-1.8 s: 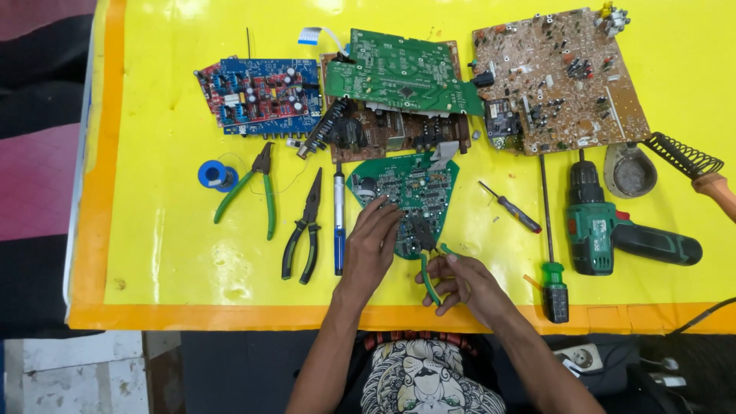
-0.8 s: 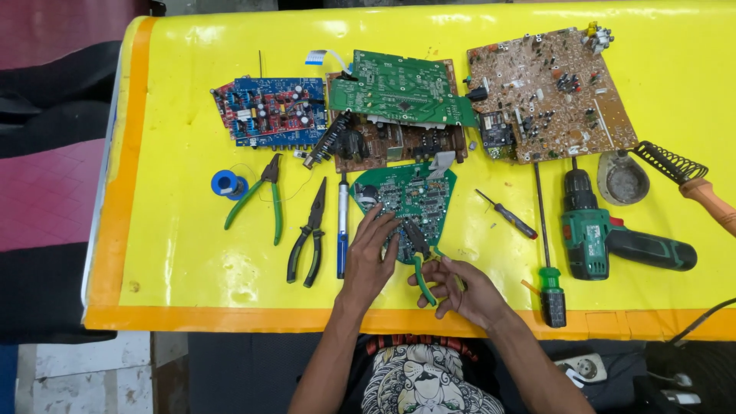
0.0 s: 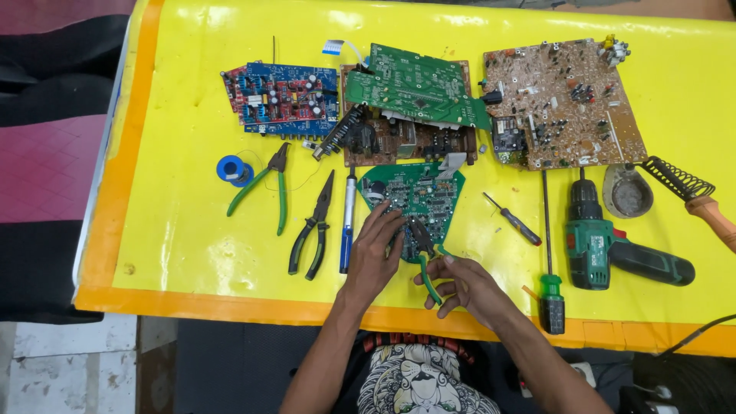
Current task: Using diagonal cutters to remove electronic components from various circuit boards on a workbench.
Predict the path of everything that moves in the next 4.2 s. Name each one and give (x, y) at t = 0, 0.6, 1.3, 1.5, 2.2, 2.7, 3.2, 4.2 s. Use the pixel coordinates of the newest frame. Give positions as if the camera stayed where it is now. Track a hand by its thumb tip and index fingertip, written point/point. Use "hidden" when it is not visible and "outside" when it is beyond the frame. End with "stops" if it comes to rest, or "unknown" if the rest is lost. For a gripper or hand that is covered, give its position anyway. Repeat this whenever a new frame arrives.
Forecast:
pliers with green and yellow handles: (429, 253) (428, 253) (427, 238) (424, 227) (425, 223) (425, 219) (428, 219) (411, 218)
left hand: (403, 234)/(406, 221) (400, 234)/(401, 223) (398, 229)/(403, 212) (400, 231)/(406, 214) (401, 228)/(408, 210) (402, 191)/(400, 184) (400, 191)/(401, 188) (400, 194)/(403, 189)
right hand: (446, 256)/(426, 272) (446, 256)/(426, 271) (447, 234)/(426, 254) (442, 224)/(421, 241) (435, 216)/(422, 236) (437, 213)/(417, 233) (439, 216)/(424, 232) (420, 214)/(405, 232)

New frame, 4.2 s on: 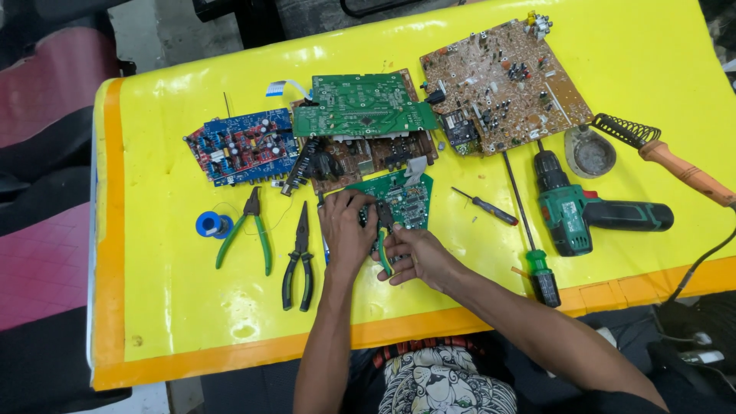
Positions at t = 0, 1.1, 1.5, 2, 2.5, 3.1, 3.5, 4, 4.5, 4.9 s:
pliers with green and yellow handles: (388, 230) (403, 238) (400, 238) (401, 239) (396, 235) stops
left hand: (373, 209)/(374, 205) (379, 223)/(380, 210) stops
right hand: (394, 225)/(385, 245) (412, 233)/(406, 255) (409, 234)/(403, 256) (408, 237)/(400, 257) (409, 231)/(402, 249) (402, 234)/(393, 253) (404, 237)/(398, 257) (403, 236)/(397, 254) (399, 241)/(396, 254) (401, 241)/(394, 256)

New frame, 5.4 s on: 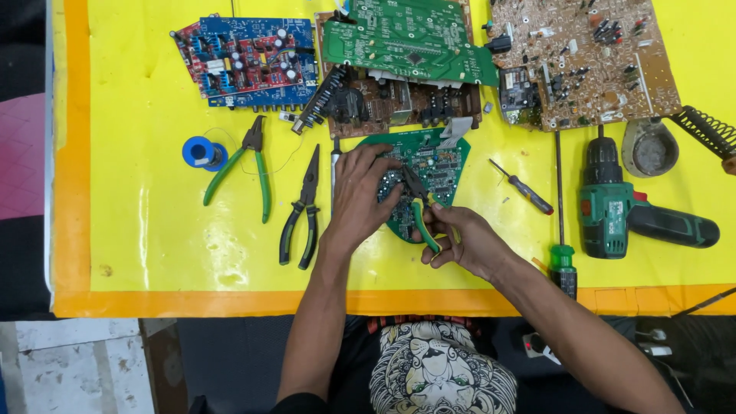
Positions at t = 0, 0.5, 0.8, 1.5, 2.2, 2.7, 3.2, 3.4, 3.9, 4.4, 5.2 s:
pliers with green and yellow handles: (422, 202) (426, 206) (425, 205) (434, 199) (428, 205) (430, 203) (441, 222) (467, 224) (455, 216) (457, 212) (455, 208)
left hand: (399, 185)/(399, 169) (399, 185)/(398, 170) (399, 185)/(398, 170) (399, 185)/(398, 170) (399, 185)/(398, 170) (399, 184)/(398, 171) (400, 185)/(396, 164) (402, 184)/(401, 167) (419, 192)/(419, 173) (426, 197)/(419, 195) (426, 179)/(422, 172)
right hand: (435, 203)/(423, 220) (444, 212)/(424, 229) (441, 218)/(424, 229) (453, 208)/(440, 220) (444, 213)/(429, 230) (439, 201)/(438, 225) (454, 239)/(441, 246) (481, 249)/(464, 250) (471, 235)/(456, 238) (475, 227)/(457, 233) (472, 225)/(458, 234)

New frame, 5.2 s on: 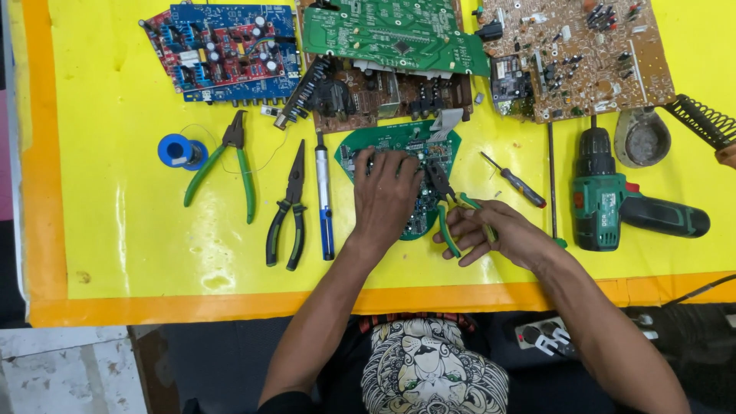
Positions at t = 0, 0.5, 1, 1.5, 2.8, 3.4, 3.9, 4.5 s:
pliers with green and yellow handles: (450, 200) (448, 204) (453, 189) (445, 192) (420, 150) (416, 150) stops
left hand: (420, 171)/(415, 163) (413, 172)/(399, 154) (383, 157)/(384, 152) (380, 161)/(382, 155) (366, 183)/(368, 152) (366, 182)/(371, 159) (366, 182)/(372, 158) (370, 174)/(369, 156)
right hand: (467, 217)/(453, 226) (458, 231)/(445, 231) (474, 212)/(455, 215) (466, 204)/(451, 213) (444, 159)/(440, 137) (439, 148)/(432, 131) (441, 149)/(427, 130) (444, 151)/(425, 127)

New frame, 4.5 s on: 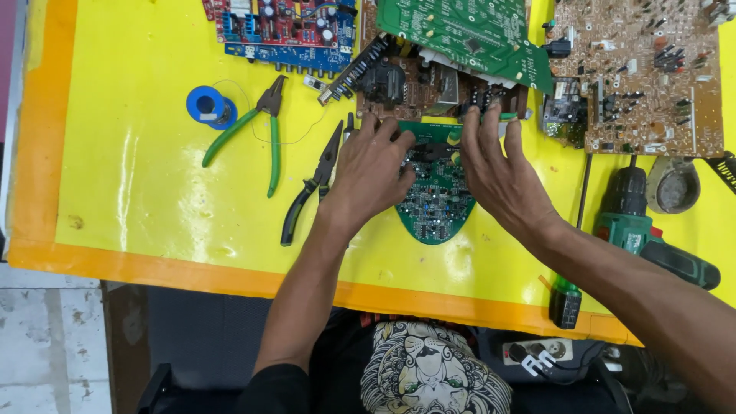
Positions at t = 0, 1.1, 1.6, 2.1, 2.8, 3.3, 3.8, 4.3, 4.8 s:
pliers with green and yellow handles: (454, 149) (464, 159) (466, 159) (470, 158) (467, 159) (486, 156) (476, 156) (479, 159) (483, 164)
left hand: (406, 166)/(408, 147) (406, 165)/(414, 153) (408, 165)/(417, 153) (408, 164)/(417, 155) (415, 160)/(421, 153) (424, 156)/(425, 148) (431, 150)/(432, 147) stops
right hand: (488, 156)/(476, 128) (489, 165)/(493, 144) (490, 165)/(497, 142) (491, 164)/(500, 136) (493, 167)/(499, 141) (510, 159)/(517, 136) (497, 164)/(508, 143) (503, 170)/(514, 143) (505, 180)/(518, 152)

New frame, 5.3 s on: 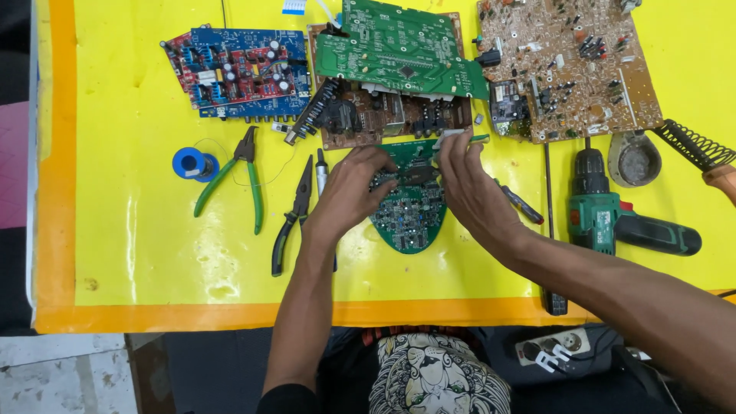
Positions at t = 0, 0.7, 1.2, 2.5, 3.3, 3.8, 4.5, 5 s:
pliers with green and yellow handles: (439, 173) (443, 178) (441, 188) (443, 181) (439, 182) (440, 182) (437, 179) (449, 183)
left hand: (392, 184)/(395, 171) (394, 183)/(394, 174) (394, 191)/(398, 181) (388, 189)/(391, 180) (388, 185)/(388, 184) (387, 183)/(385, 183) (389, 183)/(388, 182) (380, 195)/(384, 189)
right hand: (467, 173)/(464, 146) (466, 181)/(467, 156) (458, 201)/(468, 182) (462, 185)/(468, 167) (464, 189)/(467, 168) (460, 194)/(467, 173) (459, 190)/(460, 171) (476, 199)/(472, 180)

